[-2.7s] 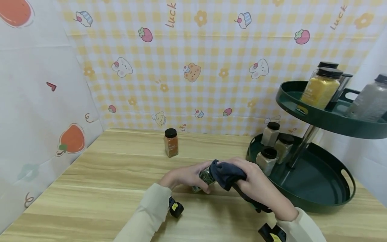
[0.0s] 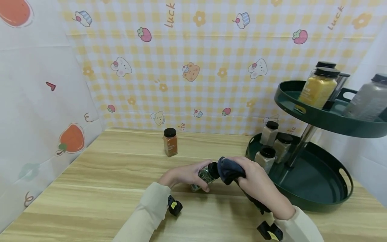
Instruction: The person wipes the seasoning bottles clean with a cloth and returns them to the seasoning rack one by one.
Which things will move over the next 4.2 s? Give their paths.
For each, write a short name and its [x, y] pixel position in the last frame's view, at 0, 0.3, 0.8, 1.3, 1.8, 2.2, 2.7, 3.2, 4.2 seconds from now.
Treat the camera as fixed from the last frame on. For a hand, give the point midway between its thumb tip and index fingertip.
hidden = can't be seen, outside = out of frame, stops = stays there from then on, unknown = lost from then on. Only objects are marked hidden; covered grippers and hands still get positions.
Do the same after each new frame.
dark gray cloth: [232, 173] [227, 175] [231, 172] [224, 175] [232, 172] [227, 174] [231, 172] [227, 175] [229, 173]
right hand: [231, 168] [225, 172] [230, 168] [223, 173] [232, 168] [226, 171] [232, 169] [226, 171] [228, 171]

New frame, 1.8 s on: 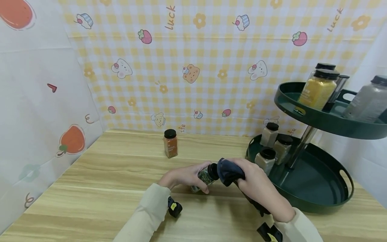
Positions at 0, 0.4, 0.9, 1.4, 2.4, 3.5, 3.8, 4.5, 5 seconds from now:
dark gray cloth: [232, 173] [227, 176] [231, 173] [226, 176] [229, 175] [230, 174] [224, 178] [229, 174] [225, 176]
right hand: [232, 169] [226, 173] [232, 170] [226, 173] [228, 173] [230, 173] [223, 176] [228, 172] [224, 174]

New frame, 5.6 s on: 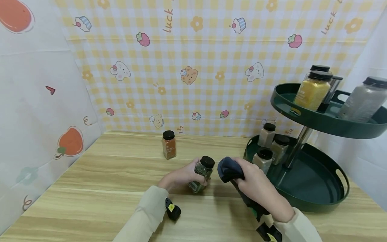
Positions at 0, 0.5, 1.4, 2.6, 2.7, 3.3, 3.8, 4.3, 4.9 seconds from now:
green herb jar with black lid: [201, 175] [199, 173] [208, 184] [209, 184] [209, 183] [207, 183] stops
dark gray cloth: [232, 173] [232, 173] [221, 180] [229, 183] [230, 183] [220, 181] [225, 181] [220, 181] [221, 182]
left hand: [203, 172] [197, 168] [210, 185] stops
right hand: [231, 169] [230, 170] [219, 177] [233, 185] [234, 185] [220, 179] [226, 181] [222, 181] [222, 181]

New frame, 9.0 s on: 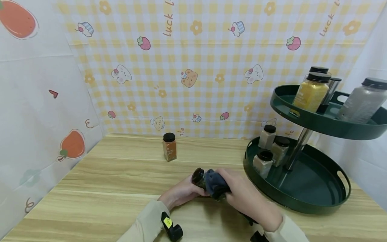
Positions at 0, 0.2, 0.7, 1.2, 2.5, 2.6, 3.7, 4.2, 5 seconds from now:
dark gray cloth: [217, 184] [217, 184] [227, 184] [218, 183] [227, 183] [229, 183] [218, 183] [226, 184] [217, 183]
left hand: [210, 187] [211, 187] [211, 186] [210, 186] [209, 183] stops
right hand: [220, 183] [220, 183] [230, 185] [221, 183] [228, 184] [231, 184] [218, 179] [228, 185] [219, 181]

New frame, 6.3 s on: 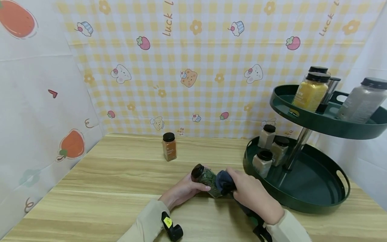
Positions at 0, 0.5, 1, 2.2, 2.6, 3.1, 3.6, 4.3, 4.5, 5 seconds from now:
green herb jar with black lid: [207, 180] [202, 177] [205, 175] [197, 167] stops
dark gray cloth: [226, 183] [216, 182] [222, 181] [221, 188] [223, 187] [219, 189] [224, 187] [224, 186] [224, 186] [221, 189]
left hand: [209, 180] [209, 181] [206, 177] [197, 165] stops
right hand: [229, 185] [217, 180] [222, 177] [220, 172] [222, 170] [218, 172] [222, 169] [222, 170] [222, 170] [219, 171]

